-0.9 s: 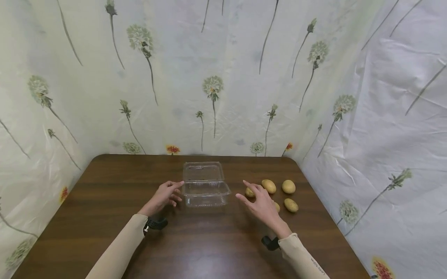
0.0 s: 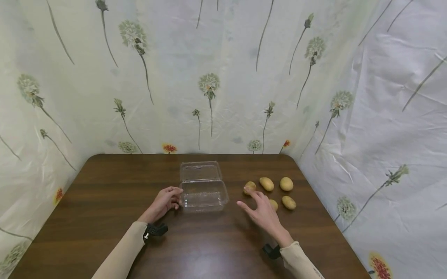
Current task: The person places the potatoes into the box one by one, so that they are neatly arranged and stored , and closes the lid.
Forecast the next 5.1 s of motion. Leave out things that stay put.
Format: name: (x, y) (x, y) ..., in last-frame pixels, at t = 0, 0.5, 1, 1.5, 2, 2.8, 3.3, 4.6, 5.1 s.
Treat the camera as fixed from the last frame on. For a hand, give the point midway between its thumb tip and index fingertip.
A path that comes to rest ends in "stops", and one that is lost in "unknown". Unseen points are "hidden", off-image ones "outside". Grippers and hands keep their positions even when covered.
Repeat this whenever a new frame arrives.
right hand: (249, 193) (257, 195) (274, 194) (279, 196) (277, 201) stops

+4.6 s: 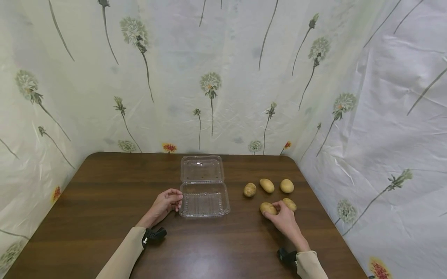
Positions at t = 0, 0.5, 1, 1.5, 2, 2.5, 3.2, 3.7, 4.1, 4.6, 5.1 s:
large oval potato: (268, 209) (270, 209) (271, 207) (271, 205) (270, 204) (269, 202) (261, 194) (250, 188) (240, 185) (224, 182) (214, 181)
right hand: (275, 206) (277, 206) (278, 204) (278, 202) (276, 200) (275, 198) (267, 190) (256, 184) (247, 181) (231, 179) (222, 178)

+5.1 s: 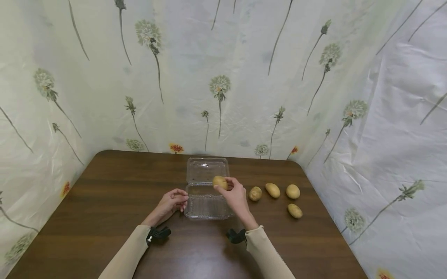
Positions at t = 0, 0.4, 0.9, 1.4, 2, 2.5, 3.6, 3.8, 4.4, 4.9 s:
large oval potato: (221, 183) (214, 184) (206, 187) (200, 191) (198, 193) (198, 195) stops
right hand: (228, 180) (222, 181) (214, 184) (209, 188) (207, 189) (207, 191) (207, 197) (208, 197) (206, 196) (205, 199)

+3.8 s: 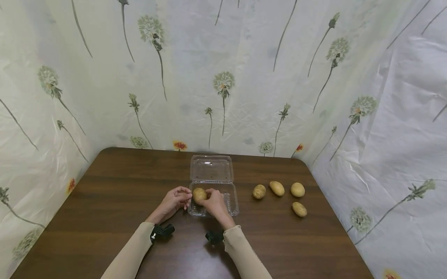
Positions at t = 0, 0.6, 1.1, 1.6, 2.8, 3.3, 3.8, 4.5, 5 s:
right hand: (211, 195) (209, 194) (208, 197) (210, 196) (210, 188) (212, 185) (220, 182) (239, 179) (254, 180)

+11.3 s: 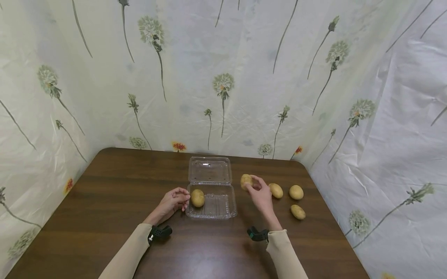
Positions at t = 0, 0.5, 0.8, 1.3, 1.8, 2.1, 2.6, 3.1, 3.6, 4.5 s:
small blemished potato: (247, 182) (238, 182) (233, 183) (227, 185) (221, 189) (218, 189) (214, 192) (212, 193) (210, 195) (210, 197)
right hand: (255, 179) (248, 179) (243, 180) (236, 181) (230, 185) (227, 186) (223, 188) (221, 189) (219, 192) (219, 194)

